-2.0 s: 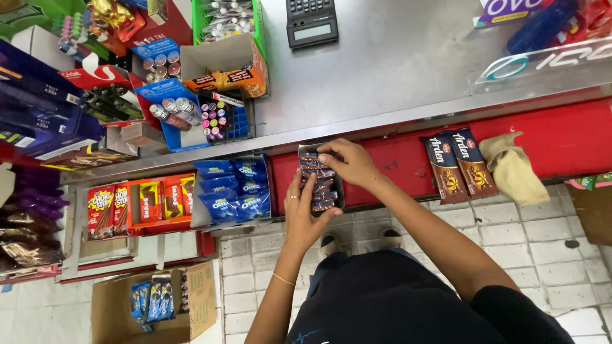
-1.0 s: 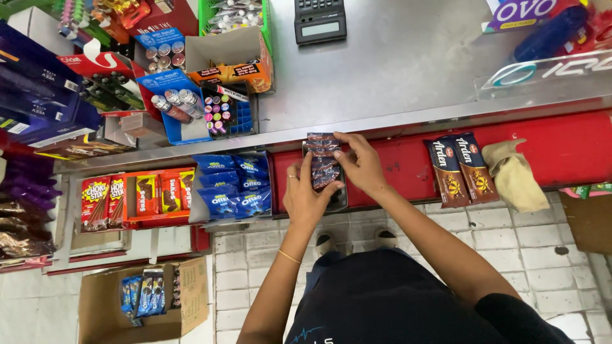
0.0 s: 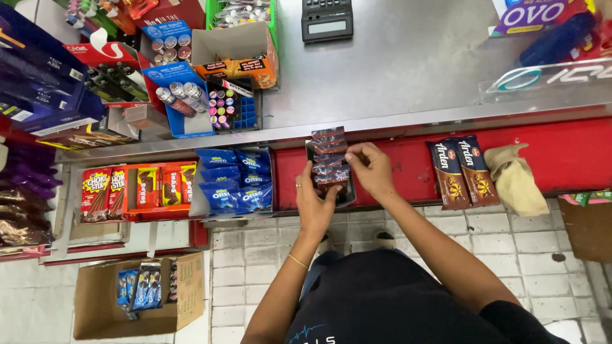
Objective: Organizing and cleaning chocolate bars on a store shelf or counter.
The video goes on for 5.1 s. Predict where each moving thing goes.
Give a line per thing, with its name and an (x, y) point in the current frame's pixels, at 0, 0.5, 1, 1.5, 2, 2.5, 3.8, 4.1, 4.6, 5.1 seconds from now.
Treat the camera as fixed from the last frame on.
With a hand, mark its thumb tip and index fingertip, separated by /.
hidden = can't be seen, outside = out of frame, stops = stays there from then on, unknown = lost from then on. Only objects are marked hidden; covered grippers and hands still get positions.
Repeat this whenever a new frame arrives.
blue and brown Arden cookie pack: (449, 174) (449, 174) (449, 174) (449, 174) (449, 174) (445, 173) (408, 204) (366, 197) (332, 197) (327, 194)
left hand: (341, 187)/(310, 160) (342, 187)/(309, 164) (342, 189)/(313, 165) (339, 189)/(313, 163) (335, 188)/(321, 161) (333, 189)/(323, 161) (329, 194)/(321, 168) (328, 194)/(321, 168) (328, 193)/(320, 166) (323, 191)/(321, 167)
right hand: (347, 158)/(348, 153) (353, 157)/(351, 157) (346, 188)/(349, 172) (346, 184)/(350, 170) (422, 188)/(425, 181) (456, 198)/(457, 208) (455, 220)/(464, 201) (395, 201)/(396, 188) (346, 197)/(342, 186) (337, 200)/(333, 195)

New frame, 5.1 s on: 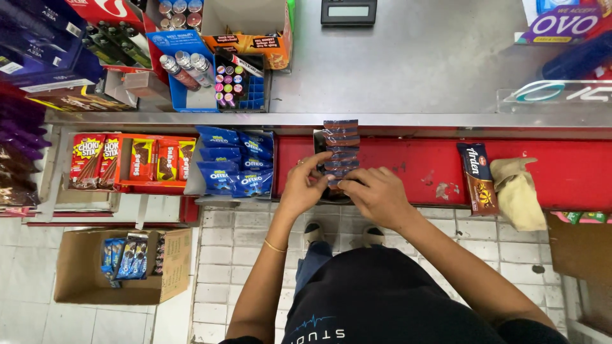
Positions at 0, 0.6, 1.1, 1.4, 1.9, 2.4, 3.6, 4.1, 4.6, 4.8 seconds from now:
blue and brown Arden cookie pack: (478, 179) (478, 179) (478, 179) (478, 179) (472, 176) (467, 178) (389, 201) (369, 201) (354, 196) (346, 194)
left hand: (329, 179)/(331, 154) (327, 173)/(329, 153) (338, 181)/(329, 156) (338, 182)/(330, 157) (339, 179)/(328, 156) (338, 179)/(328, 179) stops
right hand: (345, 190)/(341, 185) (346, 191)/(343, 185) (343, 193)/(340, 182) (415, 177)/(415, 171) (493, 206)/(488, 216) (470, 202)/(472, 208) (431, 216)/(428, 197) (407, 205)/(399, 199) (384, 203)/(373, 191) (370, 197)/(356, 185)

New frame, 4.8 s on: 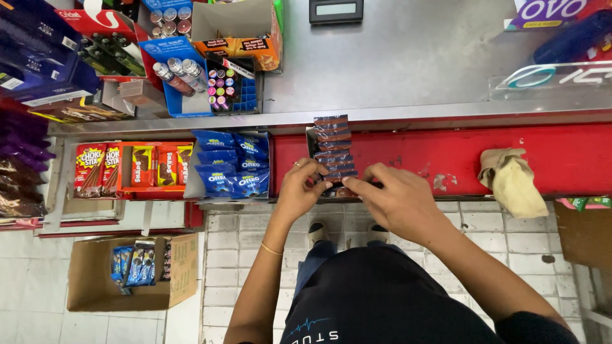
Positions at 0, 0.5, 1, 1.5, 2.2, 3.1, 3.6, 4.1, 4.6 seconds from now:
left hand: (330, 186)/(326, 175) (326, 183)/(326, 173) (326, 183)/(325, 173) (325, 181)/(324, 167) (328, 180)/(330, 168) (326, 177)/(321, 174) (328, 182)/(323, 177) (312, 163)/(296, 134) (306, 160)/(303, 136)
right hand: (364, 194)/(350, 182) (345, 196)/(329, 187) (342, 193)/(329, 184) (343, 195)/(338, 173) (345, 197)/(334, 188) (345, 196)/(334, 184) (344, 195)/(333, 183) (368, 156)/(362, 128) (343, 162)/(342, 131)

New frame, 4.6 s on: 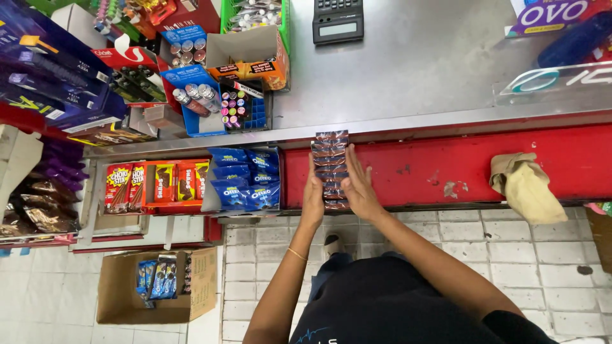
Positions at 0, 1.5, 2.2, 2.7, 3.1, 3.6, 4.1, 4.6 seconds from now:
dark Arden display box of cookie packs: (332, 172) (342, 171) (347, 181) (509, 225) outside outside outside outside
left hand: (312, 176)/(310, 153) (301, 169)/(302, 151) (324, 181)/(334, 174) (474, 218)/(491, 218) outside outside outside outside
right hand: (348, 176)/(346, 147) (391, 154)/(375, 140) (373, 182)/(364, 169) (556, 246)/(538, 213) outside outside outside outside

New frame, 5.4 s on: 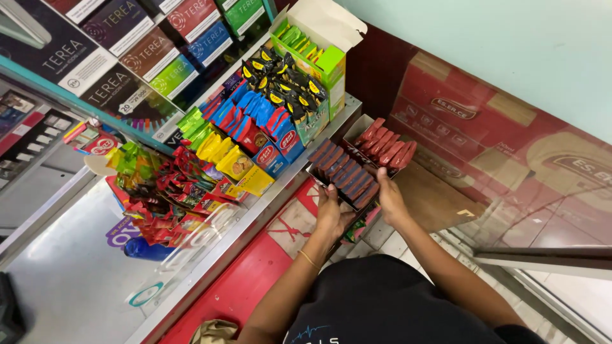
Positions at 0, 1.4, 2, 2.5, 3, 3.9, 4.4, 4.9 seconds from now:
dark Arden display box of cookie packs: (344, 176) (338, 201) (336, 189) (343, 198) (338, 185) (321, 189) stops
red Arden display box of cookie packs: (382, 146) (382, 146) (382, 146) hidden hidden (351, 170) (352, 164) (351, 164)
left hand: (330, 178)/(317, 184) (317, 213)/(306, 205) (316, 203)/(310, 201) (322, 201)/(314, 194) (323, 198)/(313, 189) (305, 193)/(297, 193) (308, 196)/(294, 194) (304, 205)/(294, 205)

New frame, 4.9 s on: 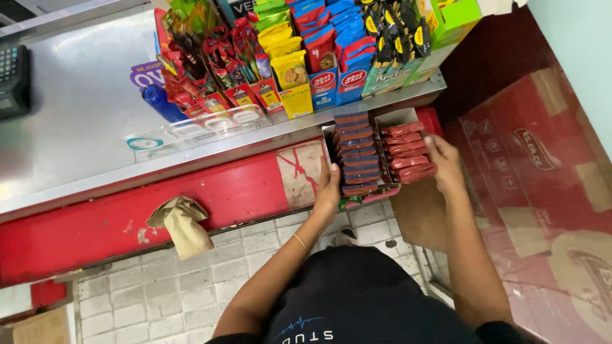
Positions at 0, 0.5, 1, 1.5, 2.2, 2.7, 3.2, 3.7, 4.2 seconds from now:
left hand: (334, 163)/(322, 155) (300, 217)/(289, 202) (349, 226)/(331, 186) (345, 231)/(335, 189) (137, 343)/(135, 334) outside outside outside outside
right hand: (427, 140)/(421, 136) (424, 211)/(429, 201) (354, 127)/(360, 112) (343, 136)/(350, 115) (115, 305)/(109, 301) outside (49, 343)/(49, 343) (95, 338)/(96, 336) outside

